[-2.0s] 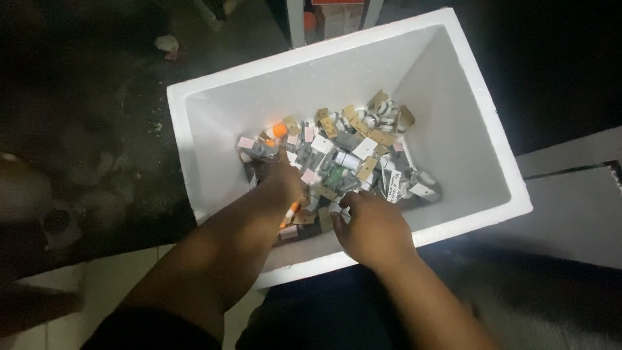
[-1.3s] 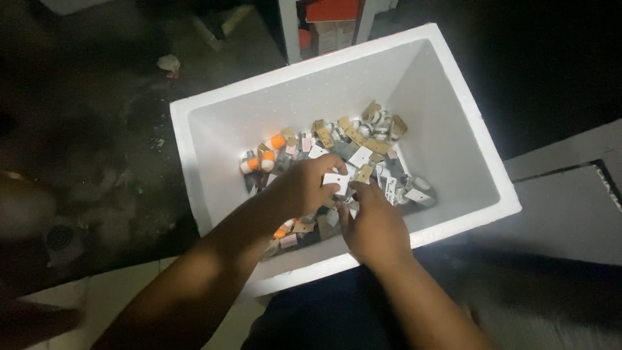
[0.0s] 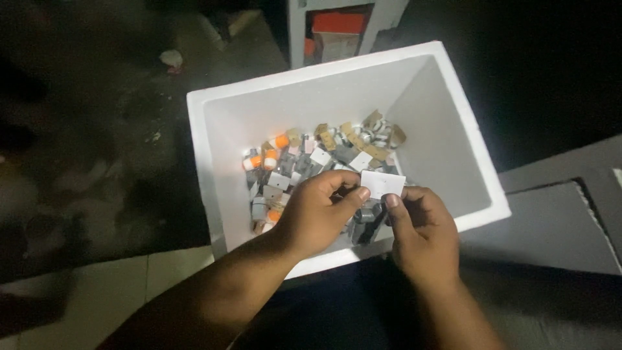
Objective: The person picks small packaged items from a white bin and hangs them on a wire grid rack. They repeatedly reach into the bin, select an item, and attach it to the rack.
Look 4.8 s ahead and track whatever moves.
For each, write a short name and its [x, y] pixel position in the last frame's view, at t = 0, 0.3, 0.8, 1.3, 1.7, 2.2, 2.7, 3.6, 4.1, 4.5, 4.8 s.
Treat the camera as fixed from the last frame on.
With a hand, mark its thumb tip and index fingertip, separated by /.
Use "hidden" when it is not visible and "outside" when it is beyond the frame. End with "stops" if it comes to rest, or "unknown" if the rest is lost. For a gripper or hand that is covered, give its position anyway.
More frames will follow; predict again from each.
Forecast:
clear packet of gray fittings with white header card: [371, 209] [424, 267] outside outside outside outside outside outside outside outside hidden
left hand: [361, 189]/[364, 186] [446, 235]/[446, 226] outside unknown
right hand: [390, 198]/[390, 199] [476, 251]/[478, 246] outside unknown

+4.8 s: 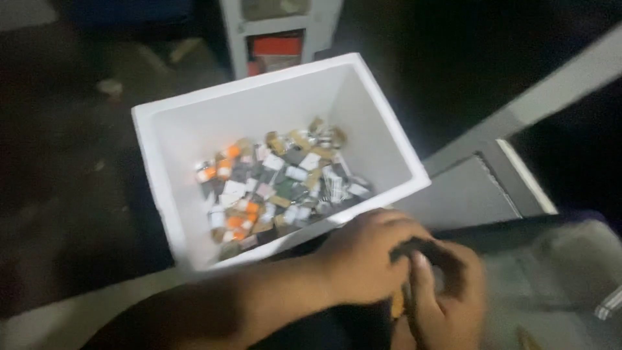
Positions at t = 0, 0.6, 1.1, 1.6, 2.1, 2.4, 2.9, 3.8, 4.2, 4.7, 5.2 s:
packet of gray fittings with white header and pink label: [267, 176] [267, 176] [267, 176] [267, 176] [267, 176] [275, 179] [323, 163] [329, 176] [331, 180] [439, 259] outside
left hand: [407, 258]/[430, 240] [281, 222]/[280, 213] [278, 217]/[277, 205] [267, 189]/[263, 187] [274, 186]/[266, 175] [274, 197]/[269, 194] [305, 183]/[304, 174] [328, 154]/[328, 156] [328, 157]/[326, 171] [454, 215]/[442, 231] outside
right hand: [419, 260]/[434, 245] [292, 214]/[288, 204] [291, 211]/[294, 203] [305, 202]/[305, 197] [305, 198]/[306, 195] [307, 199]/[307, 196] [320, 174]/[336, 162] [348, 165]/[345, 163] [351, 171]/[348, 169] [474, 236]/[470, 229] outside

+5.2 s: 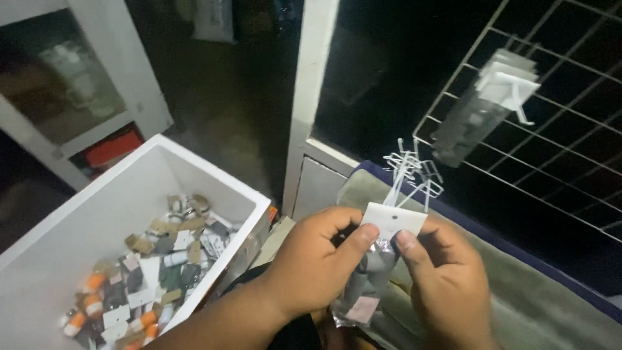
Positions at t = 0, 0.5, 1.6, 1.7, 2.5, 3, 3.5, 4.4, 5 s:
packet of gray fittings with white header and pink label: [375, 266] [493, 205] [489, 120] [487, 118] [459, 143] hidden hidden hidden hidden
left hand: [371, 229]/[378, 224] [498, 168]/[496, 169] [457, 148]/[454, 119] [452, 150]/[451, 120] [390, 252]/[397, 239] [234, 308]/[244, 301] [176, 341]/[179, 333] [169, 334]/[166, 342] [150, 296]/[137, 284]
right hand: [401, 237]/[396, 226] [536, 189]/[527, 181] [527, 97]/[517, 96] [525, 94]/[519, 98] [421, 225]/[431, 206] [265, 271]/[264, 257] [174, 309]/[167, 294] [168, 316]/[173, 305] [168, 310]/[178, 297]

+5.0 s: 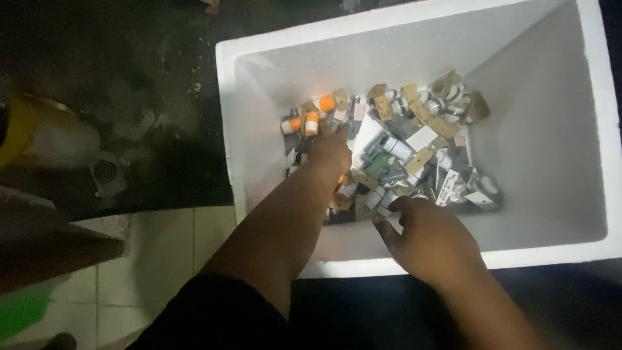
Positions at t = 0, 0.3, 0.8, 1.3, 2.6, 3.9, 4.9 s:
packet of gray fittings with white header and pink label: [355, 122] [355, 122] [360, 133] [368, 140] [477, 150] [520, 138] [407, 175]
packet of dark gray fittings with white header card: [333, 123] [333, 123] [347, 126] [360, 144] [413, 151] [443, 171] hidden
left hand: [346, 151]/[344, 128] [355, 145]/[350, 127] [345, 160]/[353, 140] [358, 158]/[357, 160] [386, 157]/[404, 139] [391, 205]/[387, 197] [377, 182]/[377, 161]
right hand: [386, 221]/[395, 209] [385, 220]/[395, 207] [374, 218]/[390, 212] [385, 215]/[393, 202] [443, 170]/[454, 158] [492, 175]/[487, 179] [431, 193]/[437, 176]

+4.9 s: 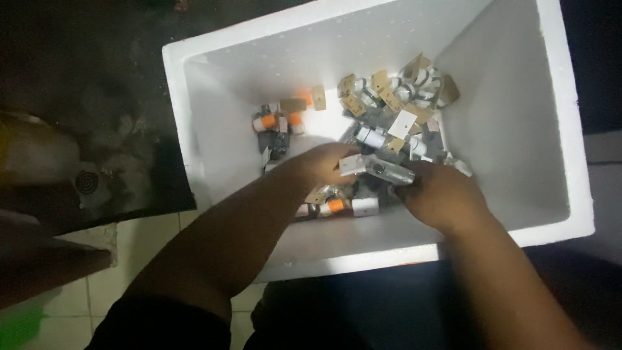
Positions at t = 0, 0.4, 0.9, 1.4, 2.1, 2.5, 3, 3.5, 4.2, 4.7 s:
packet of gray fittings with white header and pink label: [381, 169] [411, 145] [482, 227] outside hidden hidden hidden hidden hidden hidden
left hand: [353, 178]/[354, 156] [360, 194]/[359, 177] [454, 226]/[430, 205] outside unknown
right hand: [403, 187]/[410, 168] [431, 157]/[456, 156] [512, 258]/[530, 246] outside unknown

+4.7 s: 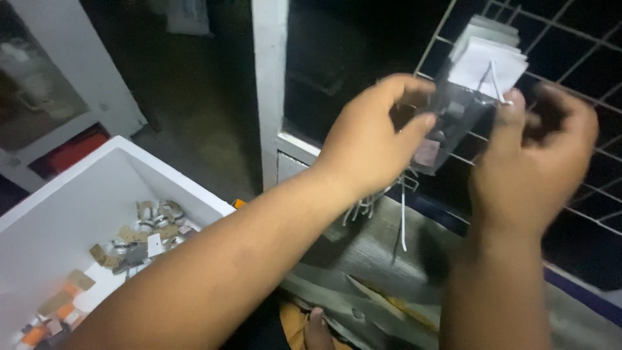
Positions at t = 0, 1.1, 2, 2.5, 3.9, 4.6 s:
packet of gray fittings with cream header card: hidden hidden [145, 323] [127, 290] [102, 281] [247, 272]
left hand: [428, 119]/[434, 93] [95, 271]/[110, 259] [146, 312]/[148, 312] [120, 308]/[126, 307] [86, 276]/[95, 264] [238, 246]/[246, 246]
right hand: [514, 98]/[543, 91] [154, 292]/[158, 279] [146, 279]/[140, 264] [142, 275]/[145, 263] [121, 274]/[131, 271] [273, 255]/[282, 267]

